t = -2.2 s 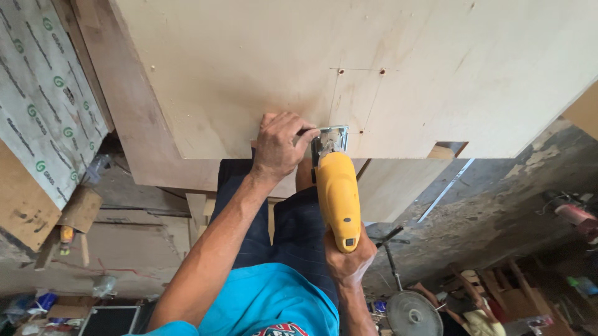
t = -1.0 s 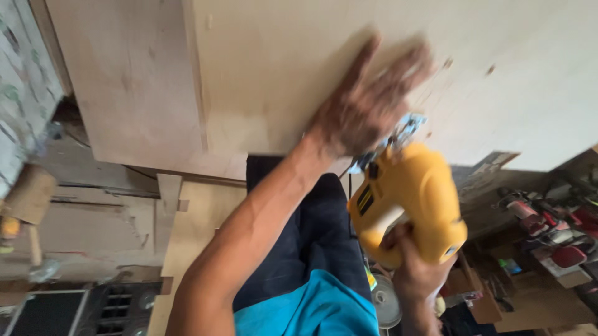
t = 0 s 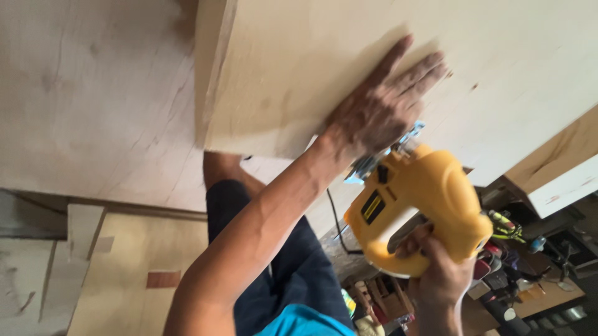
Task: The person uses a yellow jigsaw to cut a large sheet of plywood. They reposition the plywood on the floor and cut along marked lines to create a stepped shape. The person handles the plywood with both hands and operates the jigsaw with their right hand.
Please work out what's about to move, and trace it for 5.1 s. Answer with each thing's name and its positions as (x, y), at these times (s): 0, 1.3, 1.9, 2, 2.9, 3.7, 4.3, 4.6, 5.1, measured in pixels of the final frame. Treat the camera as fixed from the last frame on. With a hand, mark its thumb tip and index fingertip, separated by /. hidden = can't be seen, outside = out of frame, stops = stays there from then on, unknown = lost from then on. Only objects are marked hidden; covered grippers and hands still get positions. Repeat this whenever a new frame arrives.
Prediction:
yellow jigsaw: (417, 203) (412, 200) (412, 200) (412, 201) (411, 200) (410, 199) (405, 201) stops
left hand: (413, 97)/(403, 105) (407, 106)/(391, 111) (410, 108)/(390, 112) (408, 107)/(390, 111) (406, 103)/(388, 113) (400, 100)/(387, 111) stops
right hand: (424, 237)/(430, 222) (417, 237)/(422, 225) (417, 236)/(421, 227) (417, 236)/(421, 227) (420, 237)/(422, 227) (417, 237)/(423, 221) (410, 235)/(414, 222) stops

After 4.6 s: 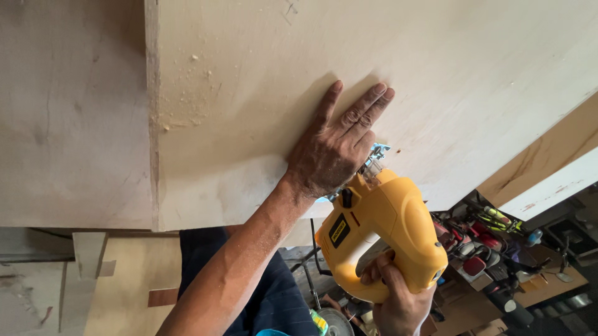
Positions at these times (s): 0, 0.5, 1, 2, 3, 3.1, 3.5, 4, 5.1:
yellow jigsaw: (380, 224) (380, 224) (378, 227) (369, 231) (397, 270) (393, 269) (356, 263) (350, 254) (352, 247)
left hand: (369, 132)/(358, 140) (367, 129)/(355, 141) (366, 130)/(351, 142) (370, 130)/(357, 142) (318, 152)/(313, 140) (248, 146)/(241, 128) (334, 203)/(334, 198) (345, 197)/(342, 193) (348, 182)/(342, 181)
right hand: (385, 260)/(389, 249) (384, 261)/(389, 248) (380, 266)/(386, 251) (377, 265)/(376, 260) (382, 315)/(385, 302) (377, 313)/(383, 298) (349, 298)/(352, 290) (343, 286)/(346, 279) (352, 274)/(352, 271)

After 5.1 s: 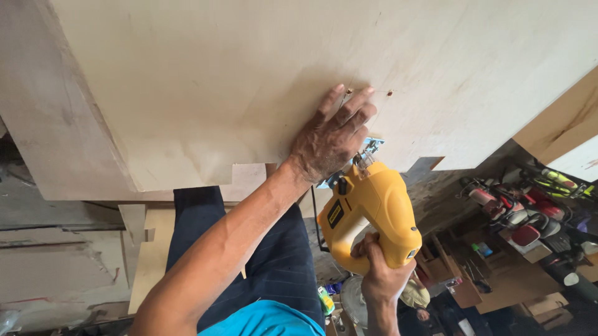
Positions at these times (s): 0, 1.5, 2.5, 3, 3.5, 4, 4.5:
yellow jigsaw: (369, 208) (376, 202) (382, 195) (385, 192) (390, 189) (392, 187) (395, 185)
left hand: (359, 132)/(353, 131) (359, 123)/(350, 130) (363, 112)/(352, 123) (366, 109)/(355, 118) (370, 102)/(357, 114) (372, 98)/(359, 109) (374, 92)/(362, 104)
right hand: (369, 238)/(369, 235) (375, 238)/(376, 233) (380, 233)/(382, 227) (384, 230)/(387, 223) (390, 227)/(393, 220) (393, 225)/(396, 215) (396, 223)/(400, 215)

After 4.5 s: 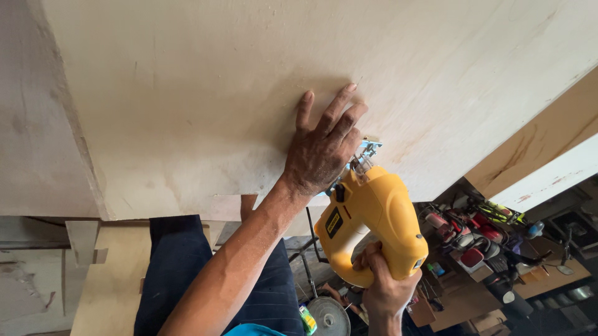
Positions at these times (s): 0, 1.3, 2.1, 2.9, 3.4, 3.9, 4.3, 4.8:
yellow jigsaw: (371, 215) (378, 210) (374, 203) (465, 290) (467, 266) (429, 223) (399, 203) (397, 199)
left hand: (356, 132)/(345, 141) (361, 118)/(348, 130) (361, 111)/(351, 114) (246, 224)/(240, 215) (245, 230)/(244, 225) (279, 221)/(275, 221) (323, 193)/(313, 191) (323, 182)/(320, 184)
right hand: (371, 250)/(375, 243) (380, 247)/(384, 238) (375, 236)/(380, 226) (461, 309)/(475, 300) (480, 300)/(492, 290) (450, 257)/(460, 244) (424, 235)/(431, 223) (421, 231)/(430, 221)

